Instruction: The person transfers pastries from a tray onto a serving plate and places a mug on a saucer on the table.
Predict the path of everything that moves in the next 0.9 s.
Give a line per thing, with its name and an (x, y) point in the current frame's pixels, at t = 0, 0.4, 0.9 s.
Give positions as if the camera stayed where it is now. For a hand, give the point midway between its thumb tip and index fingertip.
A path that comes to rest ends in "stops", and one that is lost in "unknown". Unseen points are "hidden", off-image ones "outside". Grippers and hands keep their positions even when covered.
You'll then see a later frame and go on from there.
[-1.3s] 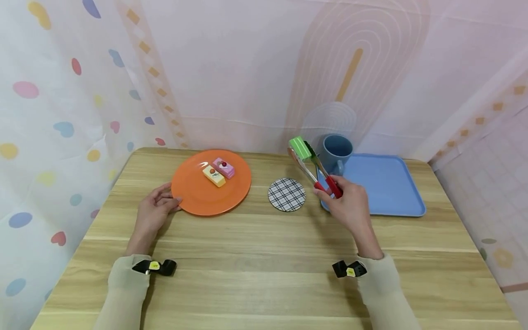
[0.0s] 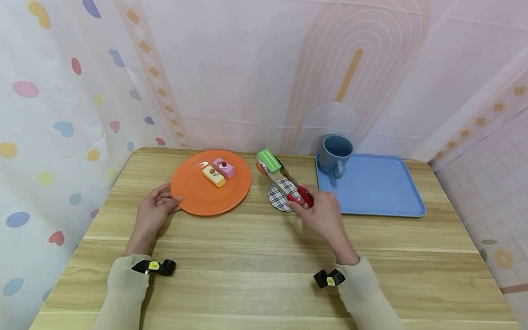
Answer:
green layered pastry: (269, 160) (257, 163) (243, 166)
red-handled metal tongs: (294, 192) (283, 193) (270, 194)
right hand: (280, 194) (270, 197) (258, 198)

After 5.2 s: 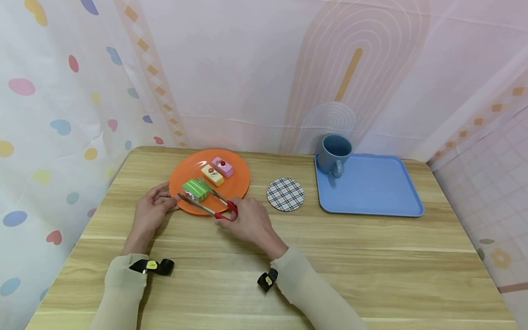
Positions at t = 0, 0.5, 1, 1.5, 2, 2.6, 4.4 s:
red-handled metal tongs: (222, 209) (225, 207) (227, 206) (227, 205) (232, 204) (240, 203) (272, 196)
right hand: (213, 218) (215, 215) (217, 215) (217, 214) (221, 213) (229, 209) (260, 198)

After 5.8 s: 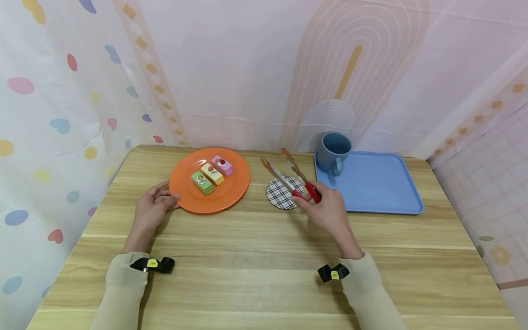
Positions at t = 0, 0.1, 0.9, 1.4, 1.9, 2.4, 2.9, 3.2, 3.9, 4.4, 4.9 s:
red-handled metal tongs: (300, 188) (302, 188) (321, 185) (334, 184) (343, 184) (353, 183) (365, 187) (372, 189) (384, 200) (394, 208) (400, 217)
right hand: (285, 192) (288, 191) (307, 187) (319, 185) (328, 183) (338, 184) (351, 187) (357, 190) (370, 200) (379, 210) (383, 220)

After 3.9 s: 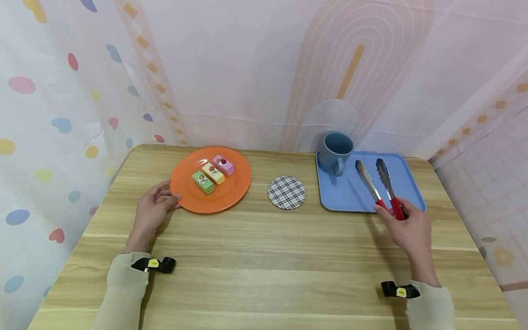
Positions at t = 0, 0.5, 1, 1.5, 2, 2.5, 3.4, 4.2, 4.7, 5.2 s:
red-handled metal tongs: (386, 201) (396, 209) (402, 218) (407, 224) (412, 231) (412, 234) stops
right hand: (372, 201) (380, 210) (385, 221) (394, 225) (398, 232) (399, 234) (398, 234) (396, 214) (388, 200) (376, 190)

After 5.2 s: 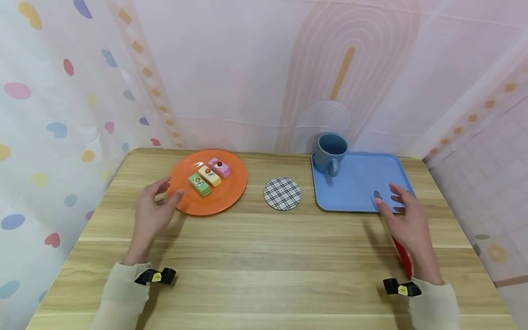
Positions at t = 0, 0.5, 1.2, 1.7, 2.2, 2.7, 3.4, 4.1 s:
left hand: (167, 183) (190, 183) (219, 187) (237, 191) (253, 192) (262, 190) stops
right hand: (370, 190) (361, 184) (344, 175) (331, 171) (326, 167) (322, 163) stops

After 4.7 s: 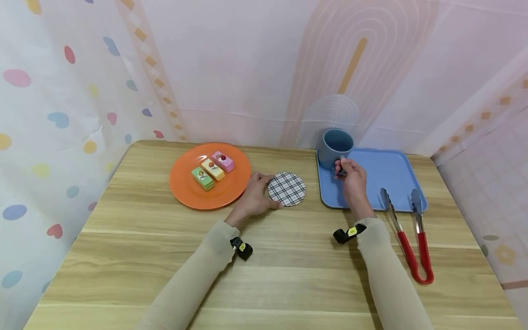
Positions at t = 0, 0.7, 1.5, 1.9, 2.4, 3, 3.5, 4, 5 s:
blue mug: hidden (337, 149) (333, 153) (327, 155) (317, 159) (305, 165) (297, 169) (291, 173) (292, 174)

